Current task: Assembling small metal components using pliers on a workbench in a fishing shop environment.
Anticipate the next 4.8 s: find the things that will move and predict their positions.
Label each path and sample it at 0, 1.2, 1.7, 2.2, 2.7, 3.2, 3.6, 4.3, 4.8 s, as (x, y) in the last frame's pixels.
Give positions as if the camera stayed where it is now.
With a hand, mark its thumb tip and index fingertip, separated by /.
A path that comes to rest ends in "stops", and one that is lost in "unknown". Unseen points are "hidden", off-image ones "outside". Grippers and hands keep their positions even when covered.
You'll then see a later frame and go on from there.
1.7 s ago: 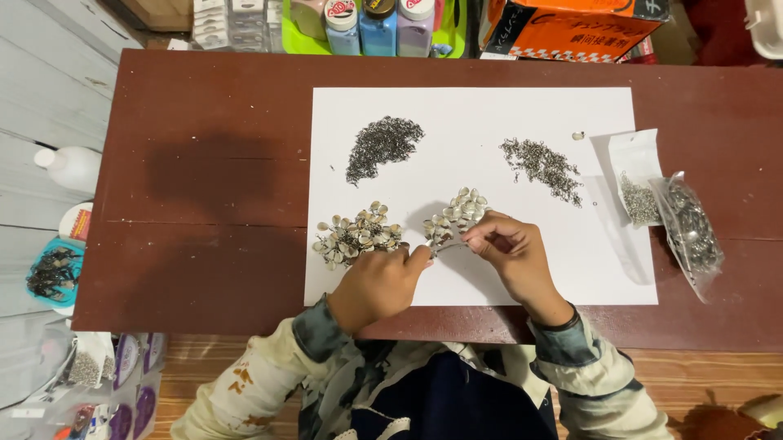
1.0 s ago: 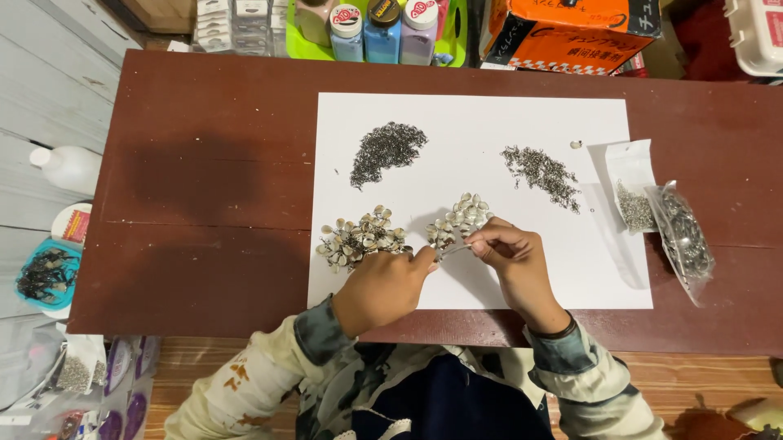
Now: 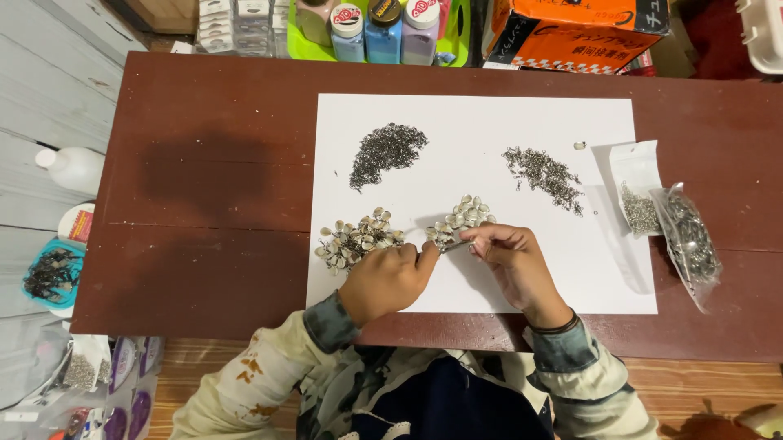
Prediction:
black-handled pliers: (444, 248) (368, 228) (431, 200) (502, 177) (552, 160) (553, 165) (532, 202) (498, 243) (494, 245)
silver spinner blade with swivel: (470, 243) (397, 225) hidden hidden hidden hidden hidden hidden hidden
small metal swivel: hidden hidden hidden hidden hidden hidden (551, 182) (521, 227) (518, 232)
left hand: (423, 258)/(424, 253) (374, 239)/(355, 255) (435, 214)/(420, 220) (530, 180)/(525, 188) (530, 178)/(524, 182) (552, 184)/(534, 180) (536, 209)/(519, 223) (490, 256)/(494, 256) (484, 258)/(491, 252)
right hand: (471, 245)/(462, 236) (403, 221)/(394, 221) (530, 193)/(541, 179) (549, 181)/(556, 178) (563, 173)/(565, 172) (573, 173)/(576, 168) (556, 185)/(562, 177) (516, 228)/(523, 226) (510, 233)/(520, 230)

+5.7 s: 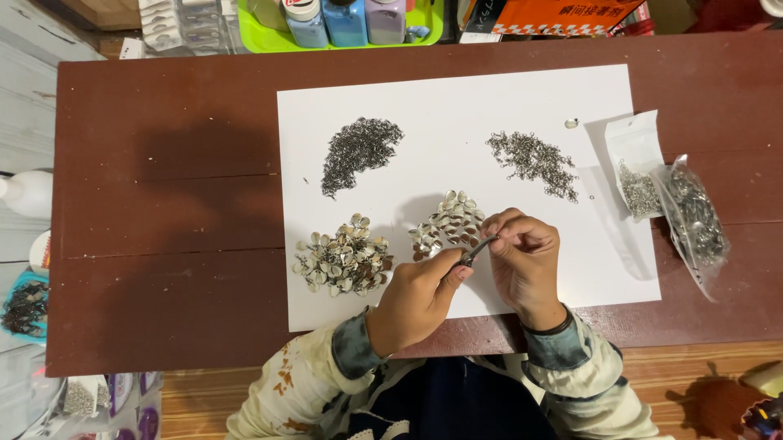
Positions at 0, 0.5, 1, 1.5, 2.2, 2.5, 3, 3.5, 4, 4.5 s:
left hand: (461, 269)/(469, 259) (461, 267)/(465, 269) (462, 264)/(466, 257) (463, 262)/(464, 265) (461, 260)/(462, 270) stops
right hand: (490, 238)/(502, 238) (489, 239)/(498, 235) (487, 230)/(488, 228) stops

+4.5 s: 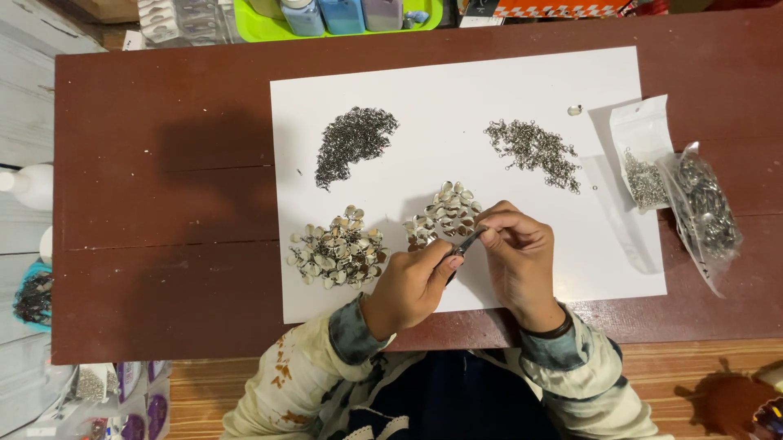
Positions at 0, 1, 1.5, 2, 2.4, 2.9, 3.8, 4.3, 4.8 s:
black-handled pliers: (462, 246) (465, 247) (465, 248) (418, 234) (410, 234) (408, 240) (418, 237) (432, 253) (437, 263)
small metal swivel: (485, 227) (487, 228) (485, 230) (435, 206) (427, 202) (427, 207) (438, 211) (457, 228) (466, 239)
silver spinner blade: hidden hidden hidden hidden hidden hidden (451, 222) (469, 234) (472, 241)
left hand: (454, 255)/(453, 268) (456, 257)/(453, 272) (452, 259)/(450, 277) (413, 246)/(419, 264) (405, 239)/(409, 260) (404, 243)/(408, 264) (412, 245)/(414, 266) (428, 259)/(425, 285) (435, 267)/(432, 290)
right hand: (480, 228)/(481, 226) (481, 230)/(483, 227) (479, 230)/(482, 228) (472, 244)/(478, 211) (456, 231)/(457, 224) (436, 242)/(433, 232) (452, 224)/(453, 220) (473, 233)/(478, 241) (478, 237)/(480, 250)

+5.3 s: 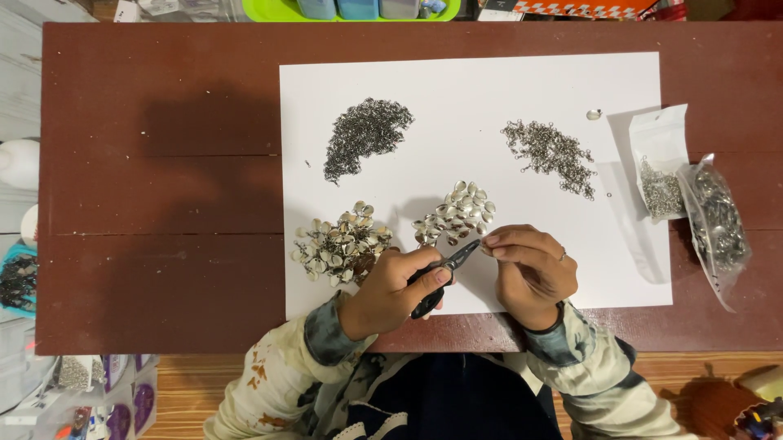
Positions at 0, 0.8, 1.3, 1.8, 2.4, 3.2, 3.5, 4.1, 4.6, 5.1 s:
black-handled pliers: (448, 264) (444, 279) (445, 284) (446, 258) (450, 245) (443, 250) (431, 254) (426, 251) (426, 253) (414, 252)
small metal swivel: (480, 241) (482, 252) (487, 257) (483, 236) (484, 235) (478, 236) (463, 242) (456, 245) (451, 244) (439, 244)
silver spinner blade: (486, 248) (487, 256) (493, 261) (482, 230) (482, 226) (477, 229) hidden hidden hidden hidden
left hand: (444, 267)/(438, 293) (450, 279)/(443, 305) (454, 283)/(445, 308) (442, 265)/(437, 284) (414, 259)/(425, 246) (416, 260)/(421, 253) (407, 267)/(409, 260) (389, 260)/(398, 252) (407, 267)/(404, 262) (397, 265)/(400, 253)
right hand: (492, 241)/(494, 256) (497, 242)/(495, 266) (503, 248)/(500, 269) (483, 230)/(485, 229) (484, 225)/(490, 222) (481, 226)/(486, 223) (463, 242)/(463, 244) (455, 242)/(450, 246) (455, 242)/(449, 244) (443, 251)/(440, 252)

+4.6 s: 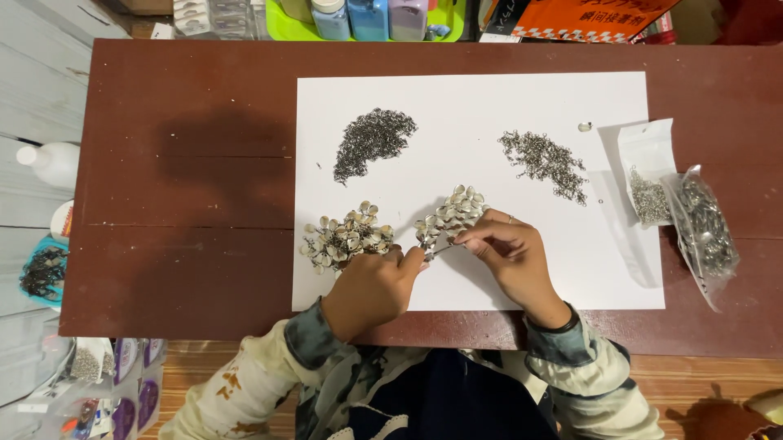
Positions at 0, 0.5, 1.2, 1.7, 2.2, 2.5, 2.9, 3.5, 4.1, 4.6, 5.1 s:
black-handled pliers: (433, 252) (422, 250) (417, 256) (425, 254) (423, 261) (416, 267) (416, 267) (415, 275) (375, 266) (342, 232) (322, 223)
small metal swivel: (456, 242) (445, 243) (443, 241) (446, 240) (455, 254) (446, 257) (445, 254) (447, 267) (394, 263) (364, 237) hidden
left hand: (415, 264)/(412, 261) (406, 261)/(409, 252) (406, 273)/(406, 269) (412, 270)/(411, 268) (392, 266)/(401, 257) (391, 274)/(398, 263) (402, 280)/(404, 275) (387, 280)/(397, 269) (388, 273)/(380, 278) (350, 241)/(331, 262) (334, 230)/(323, 255)
right hand: (461, 241)/(454, 242) (449, 249)/(446, 250) (448, 236)/(444, 238) (449, 234)/(446, 237) (455, 249)/(450, 250) (448, 252)/(443, 256) (447, 245)/(442, 250) (440, 254)/(435, 254) (399, 261)/(395, 260) (369, 237)/(362, 237) (417, 223)/(412, 211)

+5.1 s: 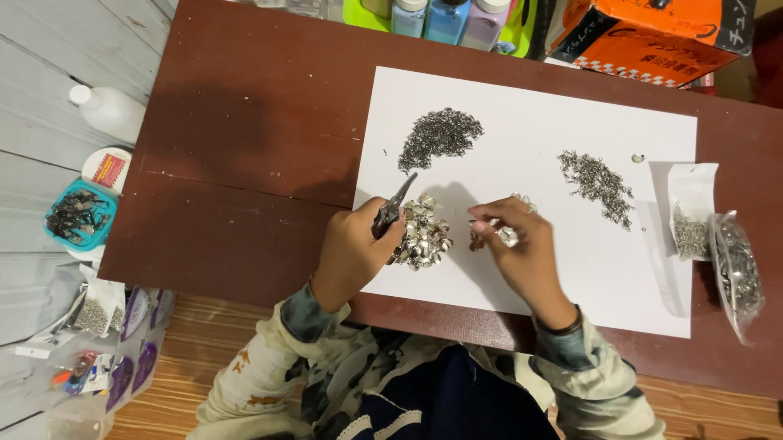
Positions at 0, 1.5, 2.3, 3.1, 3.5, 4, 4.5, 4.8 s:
black-handled pliers: (390, 210) (614, 174) (589, 235) (546, 249) stops
small metal swivel: hidden hidden (615, 218) (566, 238) (565, 240) (564, 241) stops
left hand: (401, 219)/(386, 240) (608, 188)/(591, 193) (583, 247)/(577, 248) (537, 263)/(540, 251) (536, 263)/(539, 254) (541, 260)/(540, 260) (537, 257)/(527, 270) (538, 256)/(529, 269)
right hand: (473, 228)/(471, 216) (617, 202)/(624, 204) (615, 218)/(618, 214) (561, 238)/(571, 236) (562, 243)/(568, 241) (558, 242)/(565, 242) stops

